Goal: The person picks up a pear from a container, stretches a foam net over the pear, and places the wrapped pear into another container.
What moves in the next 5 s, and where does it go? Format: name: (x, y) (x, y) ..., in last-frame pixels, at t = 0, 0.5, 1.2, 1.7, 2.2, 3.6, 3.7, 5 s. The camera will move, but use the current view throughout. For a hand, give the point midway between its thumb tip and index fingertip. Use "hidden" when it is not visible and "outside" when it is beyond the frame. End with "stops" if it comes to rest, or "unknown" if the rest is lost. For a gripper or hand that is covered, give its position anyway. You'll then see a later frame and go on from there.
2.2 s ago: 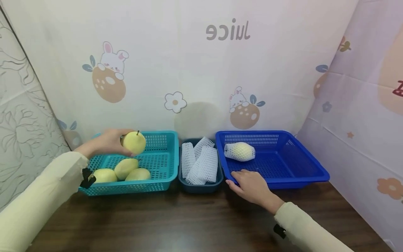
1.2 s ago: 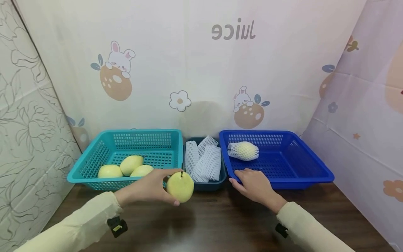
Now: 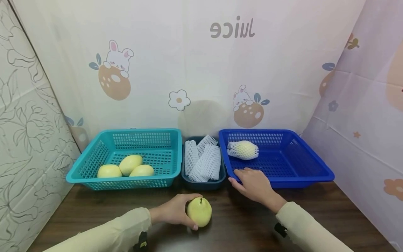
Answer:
right hand: (239, 179) (239, 180) (236, 160) (221, 143) (215, 144) (214, 149) (214, 149) (209, 145)

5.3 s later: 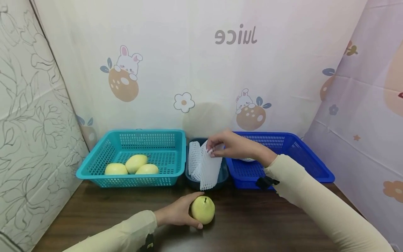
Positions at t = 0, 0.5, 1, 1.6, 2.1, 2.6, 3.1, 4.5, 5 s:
white foam net: (210, 167) (210, 173) (203, 174) (200, 167) (203, 167) (194, 169) (197, 174) (202, 200) (204, 206)
left hand: (210, 209) (202, 184) (204, 176) (204, 171) (206, 167) (207, 166) (206, 169) (200, 191) (200, 197)
right hand: (216, 155) (222, 164) (218, 172) (218, 157) (217, 168) (212, 173) (214, 167) (217, 195) (219, 199)

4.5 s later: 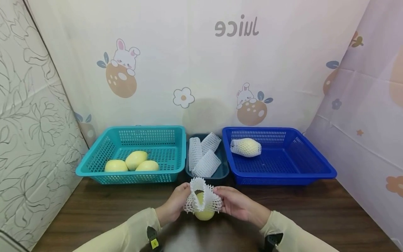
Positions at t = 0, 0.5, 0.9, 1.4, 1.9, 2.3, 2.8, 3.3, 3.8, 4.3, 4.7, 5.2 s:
yellow pear: (204, 206) (204, 206) (204, 205) (203, 205) (205, 196) (206, 192) (205, 189) (204, 188) (205, 188) (206, 186) (207, 186) (225, 160)
white foam net: (203, 197) (204, 203) (205, 205) (203, 205) (205, 195) (206, 190) (204, 188) (203, 186) (204, 185) (205, 182) (207, 183) (224, 155)
left hand: (200, 188) (200, 194) (201, 191) (201, 192) (199, 183) (201, 181) (203, 179) (204, 176) (207, 178) (209, 178) (211, 178) (199, 172)
right hand: (218, 193) (220, 196) (219, 201) (220, 200) (218, 187) (219, 183) (218, 179) (219, 175) (211, 182) (210, 183) (212, 185) (229, 157)

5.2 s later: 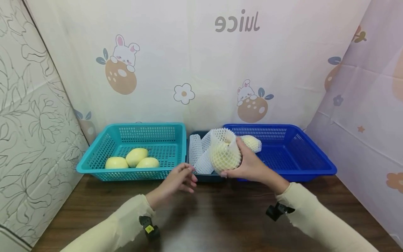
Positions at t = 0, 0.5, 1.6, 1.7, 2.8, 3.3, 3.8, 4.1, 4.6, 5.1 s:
yellow pear: (225, 157) (248, 132) (248, 155) (248, 155) (249, 159) stops
white foam net: (225, 152) (245, 128) (245, 152) (245, 152) (246, 159) (250, 158) stops
left hand: (200, 169) (180, 164) (179, 171) (179, 171) (179, 171) (179, 171) (179, 171) (178, 171) (178, 171) (159, 146)
right hand: (229, 154) (252, 131) (257, 155) (257, 155) (257, 156) (253, 144) (242, 165) (241, 172) (243, 176) (242, 176)

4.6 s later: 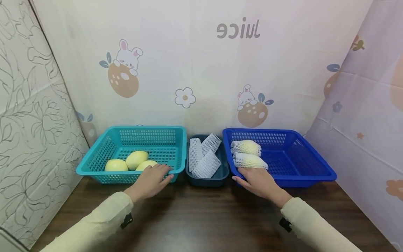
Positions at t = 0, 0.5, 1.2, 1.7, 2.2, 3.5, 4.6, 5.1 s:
yellow pear: (136, 160) (136, 160) (137, 160) (138, 159) (139, 157) (171, 158) (201, 196) (201, 202)
left hand: (178, 174) (160, 149) (148, 152) (144, 157) (145, 158) (178, 159) (209, 197) (208, 203)

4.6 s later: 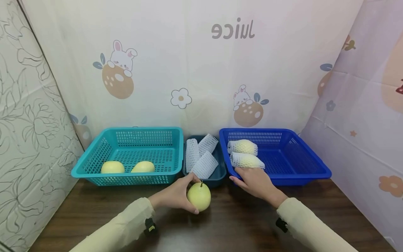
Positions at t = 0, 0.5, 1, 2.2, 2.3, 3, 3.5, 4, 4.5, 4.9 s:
white foam net: (192, 153) (192, 153) (192, 153) (192, 153) (192, 153) (192, 155) (194, 155) (196, 151) (199, 142) (202, 141)
left hand: (206, 198) (206, 204) stops
right hand: (240, 179) (240, 178) (238, 176) (206, 138) (204, 138) (195, 143) (195, 143) (196, 136) (200, 126) (205, 124)

